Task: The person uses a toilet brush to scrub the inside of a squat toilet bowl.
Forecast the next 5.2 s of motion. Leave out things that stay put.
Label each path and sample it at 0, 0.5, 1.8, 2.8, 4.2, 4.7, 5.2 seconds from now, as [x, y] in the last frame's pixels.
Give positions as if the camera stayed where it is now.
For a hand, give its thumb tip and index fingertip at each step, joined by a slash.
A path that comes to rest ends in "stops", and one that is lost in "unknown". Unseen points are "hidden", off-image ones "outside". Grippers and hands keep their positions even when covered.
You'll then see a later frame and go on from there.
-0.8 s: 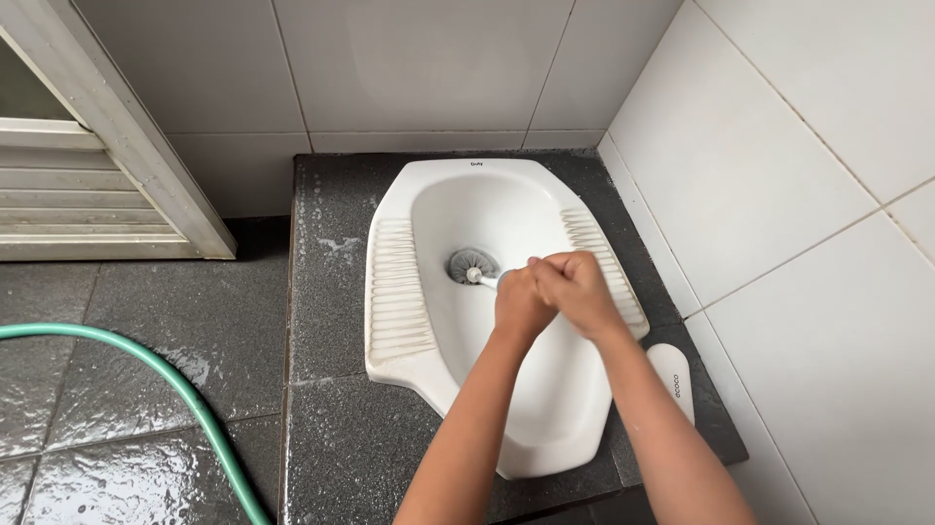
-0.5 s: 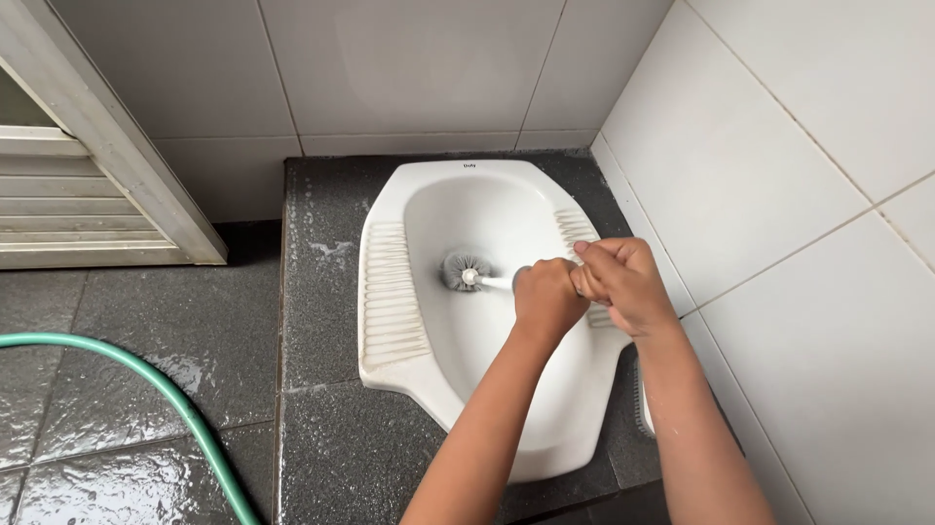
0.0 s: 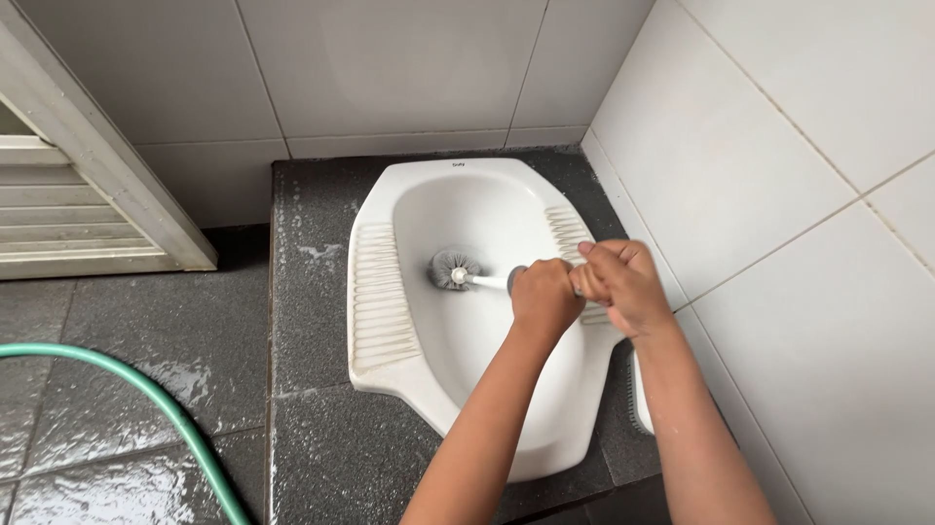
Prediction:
white and grey toilet brush: [507, 283] [507, 287] [493, 286] [480, 276] [497, 309] [516, 320] [521, 297]
left hand: [563, 284]/[565, 291] [564, 292]/[565, 295] [543, 295]/[549, 301] [530, 275]/[524, 302] [527, 380]/[527, 333] [528, 449]/[526, 406] [484, 479]/[494, 456]
right hand: [574, 245]/[598, 285] [576, 251]/[603, 298] [551, 258]/[571, 302] [490, 291]/[516, 328] [542, 378]/[542, 369] [560, 400]/[549, 389] [553, 383]/[550, 405]

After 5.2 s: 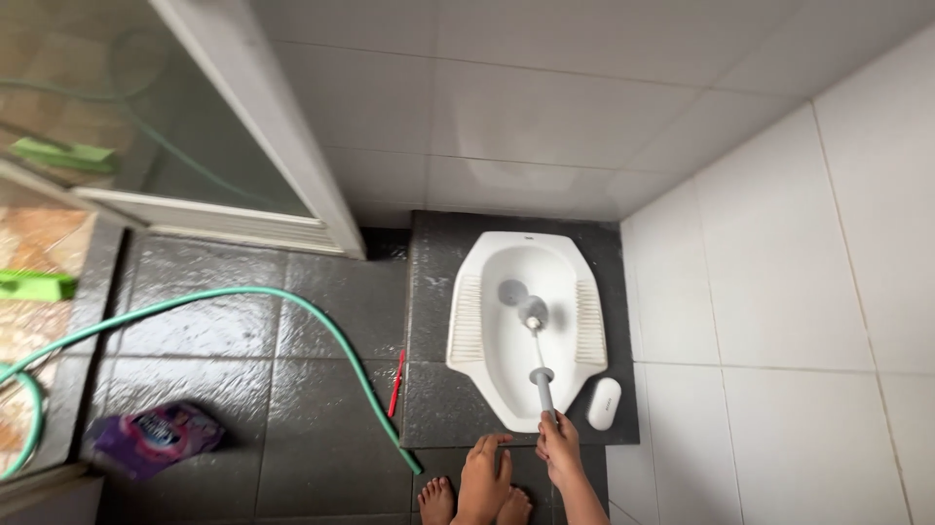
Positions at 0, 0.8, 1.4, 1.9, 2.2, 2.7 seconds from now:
white and grey toilet brush: [541, 365] [542, 368] [340, 352] [85, 347] outside outside
left hand: [507, 448]/[511, 439] [523, 459]/[526, 449] [354, 426]/[366, 410] [141, 388]/[157, 377] [50, 361]/[69, 361] outside
right hand: [543, 410]/[539, 419] [551, 418]/[548, 433] [381, 413]/[384, 395] [148, 397]/[154, 385] [1, 376]/[12, 372] outside

